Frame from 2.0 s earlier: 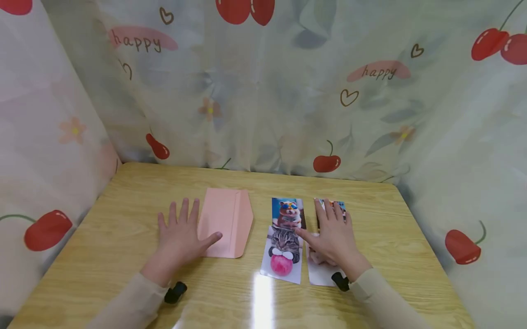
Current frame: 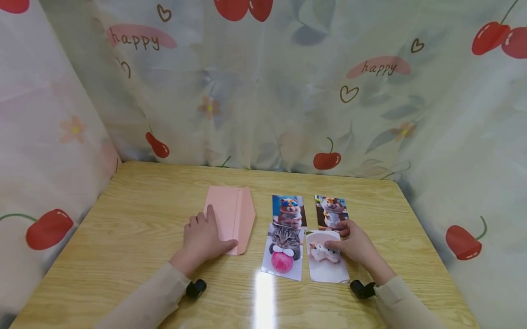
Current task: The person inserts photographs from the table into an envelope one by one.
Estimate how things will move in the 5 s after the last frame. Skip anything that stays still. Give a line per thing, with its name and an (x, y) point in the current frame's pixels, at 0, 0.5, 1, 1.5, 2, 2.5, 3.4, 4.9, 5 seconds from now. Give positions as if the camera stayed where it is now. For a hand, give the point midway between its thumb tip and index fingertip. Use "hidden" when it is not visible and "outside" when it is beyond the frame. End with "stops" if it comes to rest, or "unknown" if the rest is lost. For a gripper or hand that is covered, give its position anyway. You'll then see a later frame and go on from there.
pink envelope: (230, 218) (228, 221) (226, 221) (225, 217) (228, 209) (240, 212) (243, 210) (243, 205) (242, 205)
photo of white kittens: (327, 256) (329, 255) (329, 254) (329, 244) (311, 216) (298, 207) (276, 208) (261, 214) (260, 215)
left hand: (224, 221) (218, 225) (214, 230) (209, 223) (211, 218) (221, 220) (229, 220) stops
right hand: (329, 231) (329, 232) (333, 231) (336, 220) (330, 205) (318, 199) (296, 199) (276, 201) (275, 201)

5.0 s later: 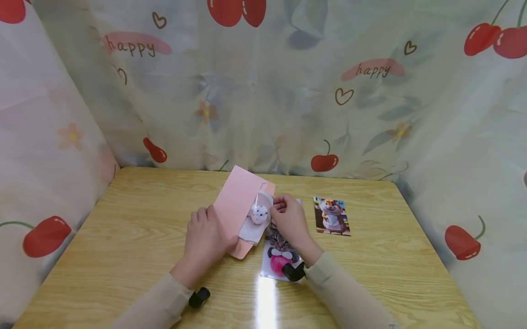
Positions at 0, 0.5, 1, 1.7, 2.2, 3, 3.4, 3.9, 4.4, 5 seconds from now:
right hand: (272, 203) (268, 204) (264, 201) (264, 200) (281, 199) (292, 225) (290, 229) (289, 233) (289, 234) (293, 223)

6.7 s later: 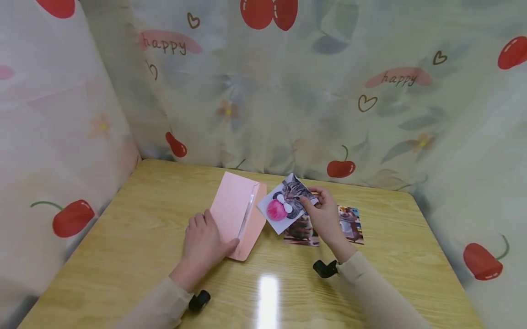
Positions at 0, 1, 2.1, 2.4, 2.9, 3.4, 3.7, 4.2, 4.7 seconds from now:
photo of tabby cat with pink ball: (287, 204) (274, 206) (261, 219) (256, 220) (253, 220) (248, 217) (250, 219) (249, 215) hidden
right hand: (303, 192) (290, 193) (273, 198) (268, 206) (261, 202) (259, 199) (258, 201) (254, 205) (287, 201)

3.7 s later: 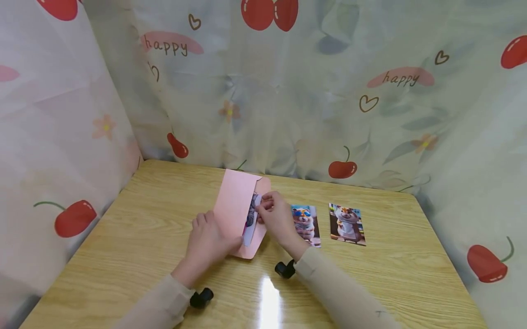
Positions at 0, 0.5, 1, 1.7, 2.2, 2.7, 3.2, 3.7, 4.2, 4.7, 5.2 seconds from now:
blue photo of hamster in sunglasses: (304, 223) (304, 223) (304, 223) (304, 223) (299, 220) (300, 218) (307, 216) (308, 193) (301, 184) (287, 183) (274, 188)
right hand: (259, 202) (255, 206) (288, 201) (306, 204) (307, 209) (306, 211) (310, 207) (315, 190) (316, 183) (300, 184) (290, 188)

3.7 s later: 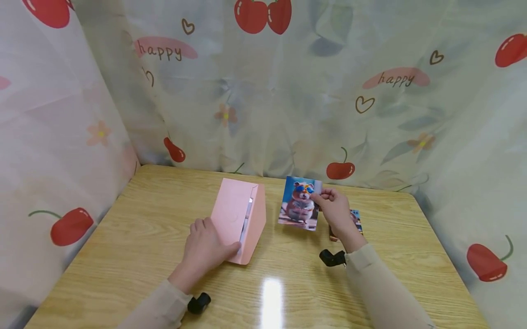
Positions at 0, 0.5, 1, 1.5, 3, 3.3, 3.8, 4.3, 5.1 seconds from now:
blue photo of hamster in sunglasses: (300, 203) (297, 193) (282, 194) (272, 199) (255, 222) (256, 222) (252, 225) (250, 225) hidden
right hand: (313, 192) (313, 185) (298, 186) (288, 191) (266, 210) (264, 210) (256, 211) (257, 211) (297, 201)

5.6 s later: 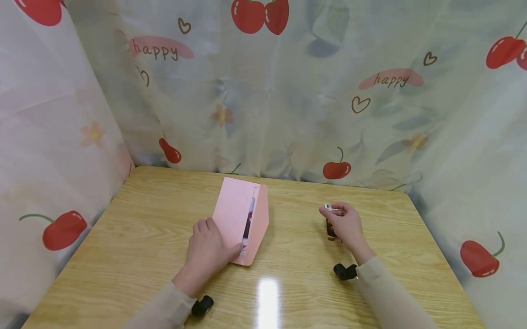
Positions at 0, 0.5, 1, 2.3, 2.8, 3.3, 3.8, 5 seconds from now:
photo of hamster in white outfit: (333, 225) (333, 225) (338, 223) (315, 228) (301, 221) (298, 210) (301, 204) (291, 199)
right hand: (324, 206) (343, 206) (346, 212) (328, 214) (315, 210) (314, 201) (315, 196) (307, 192)

